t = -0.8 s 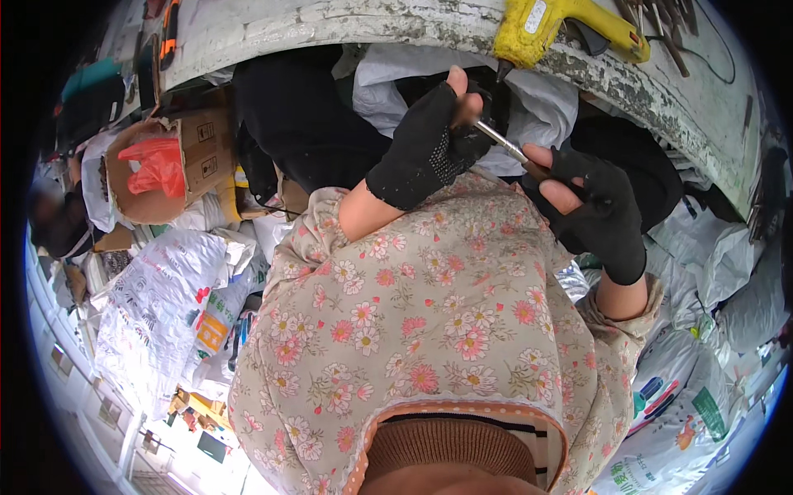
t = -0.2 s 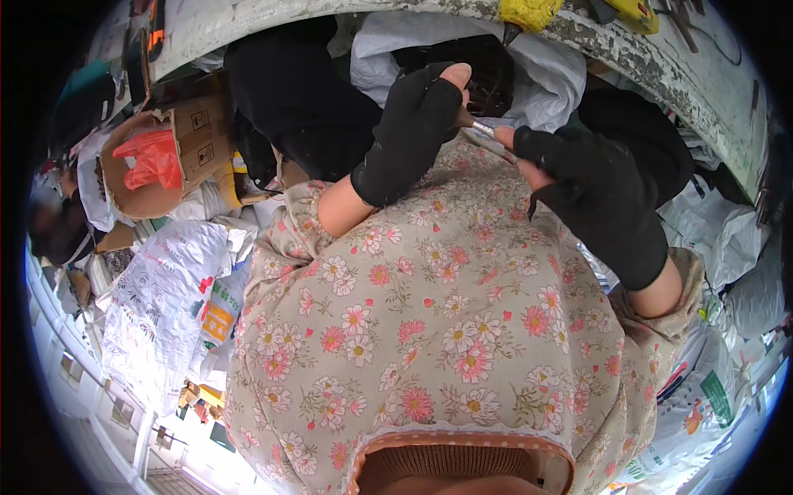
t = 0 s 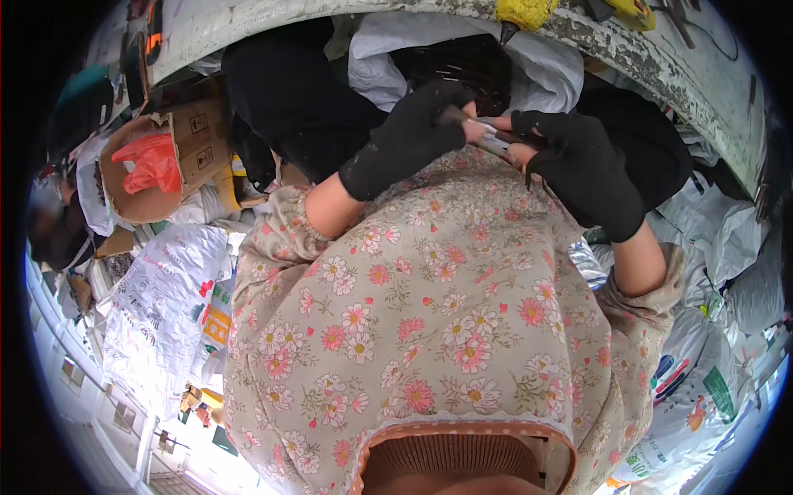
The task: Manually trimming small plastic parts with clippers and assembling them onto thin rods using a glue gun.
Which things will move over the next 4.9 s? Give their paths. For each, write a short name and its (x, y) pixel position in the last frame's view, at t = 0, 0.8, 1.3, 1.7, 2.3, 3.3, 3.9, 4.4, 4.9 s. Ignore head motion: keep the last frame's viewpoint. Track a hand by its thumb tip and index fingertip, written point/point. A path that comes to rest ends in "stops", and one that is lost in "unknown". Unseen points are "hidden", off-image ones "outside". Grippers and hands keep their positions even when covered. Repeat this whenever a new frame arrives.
brown rod with silver tip: hidden hidden hidden hidden (680, 17) outside (514, 123) (505, 122) hidden
small brown leaf-shaped piece: hidden hidden outside outside (490, 73) (475, 63) (461, 92) (463, 98) hidden
left hand: (473, 114)/(467, 114) outside outside (423, 3)/outside (481, 78)/(480, 66) (464, 47)/(472, 56) (448, 41)/(458, 77) (480, 104)/(475, 99) outside
right hand: (515, 155)/(504, 125) (468, 118)/(453, 99) unknown

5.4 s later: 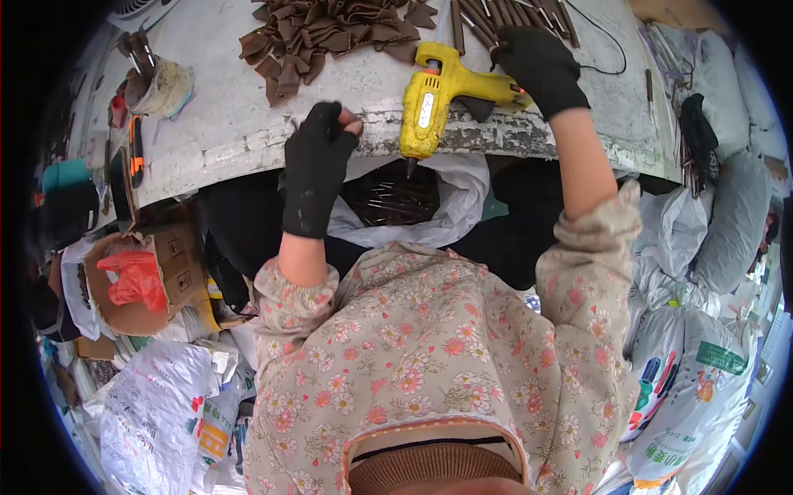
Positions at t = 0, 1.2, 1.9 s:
small brown leaf-shaped piece: hidden (410, 189) (387, 195)
brown rod with silver tip: hidden (478, 87) (443, 178)
left hand: (361, 128)/(352, 120) (406, 193)/(405, 185) (366, 174)/(384, 188)
right hand: (494, 51)/(501, 36) (474, 114)/(497, 68) (466, 202)/(456, 162)

